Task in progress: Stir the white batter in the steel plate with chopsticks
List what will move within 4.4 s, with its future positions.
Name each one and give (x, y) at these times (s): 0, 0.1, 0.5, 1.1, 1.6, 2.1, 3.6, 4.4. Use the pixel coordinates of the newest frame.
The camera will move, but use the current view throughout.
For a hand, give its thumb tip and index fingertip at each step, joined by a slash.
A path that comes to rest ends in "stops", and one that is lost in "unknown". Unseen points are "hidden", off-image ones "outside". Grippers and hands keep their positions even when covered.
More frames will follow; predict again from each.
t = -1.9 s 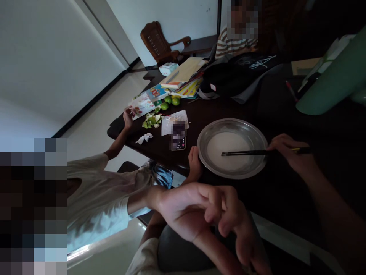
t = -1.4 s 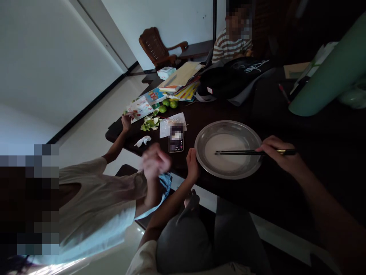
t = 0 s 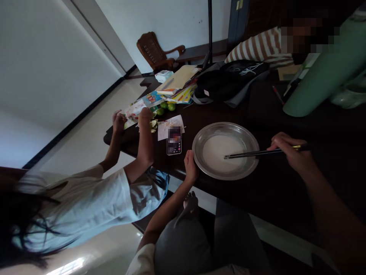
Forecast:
pair of black chopsticks: (266, 152) (253, 154) (250, 154) (269, 151) (256, 153) (254, 149) (257, 149) (266, 148)
right hand: (268, 140)/(264, 151) (261, 145)/(257, 152) (258, 147)/(255, 153) (270, 140)/(263, 151) (263, 143)/(259, 152) (261, 143)/(257, 151) (262, 143)/(258, 151) (266, 140)/(261, 150)

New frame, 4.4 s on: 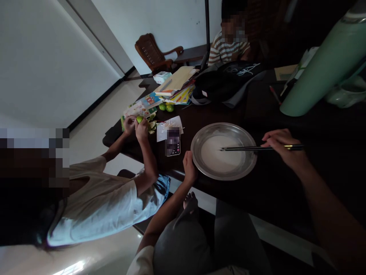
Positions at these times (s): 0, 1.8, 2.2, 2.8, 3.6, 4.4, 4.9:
pair of black chopsticks: (262, 148) (257, 150) (255, 151) (264, 151) (256, 150) (261, 152) (251, 151)

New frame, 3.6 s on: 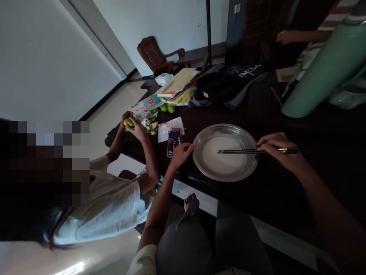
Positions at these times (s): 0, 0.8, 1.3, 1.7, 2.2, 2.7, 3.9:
pair of black chopsticks: (258, 151) (263, 153) (252, 152) (254, 153) (268, 147) (271, 152) (269, 150)
right hand: (259, 145)/(256, 152) (265, 142)/(260, 152) (260, 144)/(256, 151) (262, 144)/(257, 152) (271, 139)/(264, 148) stops

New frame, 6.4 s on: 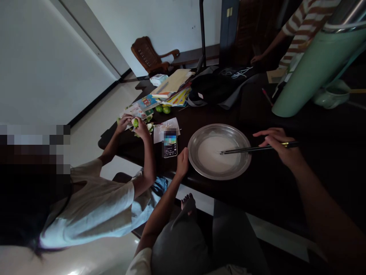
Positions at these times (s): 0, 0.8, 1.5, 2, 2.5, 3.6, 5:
pair of black chopsticks: (260, 148) (255, 151) (256, 150) (244, 150) (258, 146) (258, 148) (248, 149)
right hand: (259, 138)/(253, 149) (257, 140)/(252, 150) (256, 140)/(251, 150) (252, 143)/(248, 150) (259, 138)/(253, 148) (259, 141)/(253, 150) (255, 143)/(249, 150)

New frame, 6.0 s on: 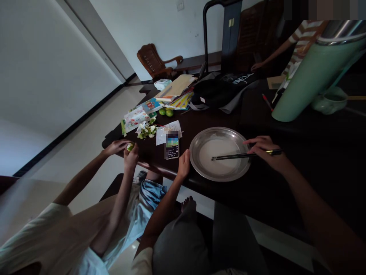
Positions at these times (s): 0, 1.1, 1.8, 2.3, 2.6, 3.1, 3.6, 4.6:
pair of black chopsticks: (247, 155) (245, 156) (246, 155) (251, 149) (245, 152) (259, 149) (250, 154) (256, 154)
right hand: (254, 146)/(249, 154) (252, 147)/(248, 155) (252, 146)/(249, 153) (255, 143)/(251, 151) (253, 145)/(249, 152) (260, 140)/(254, 150) (255, 143)/(251, 152) (257, 143)/(252, 152)

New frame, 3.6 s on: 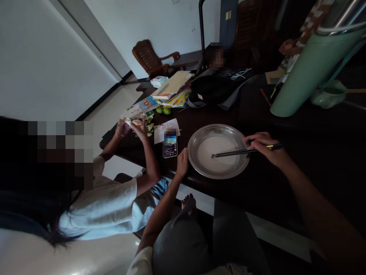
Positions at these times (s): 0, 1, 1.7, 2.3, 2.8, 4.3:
pair of black chopsticks: (248, 151) (254, 151) (257, 150) (253, 145) (255, 150) (245, 150)

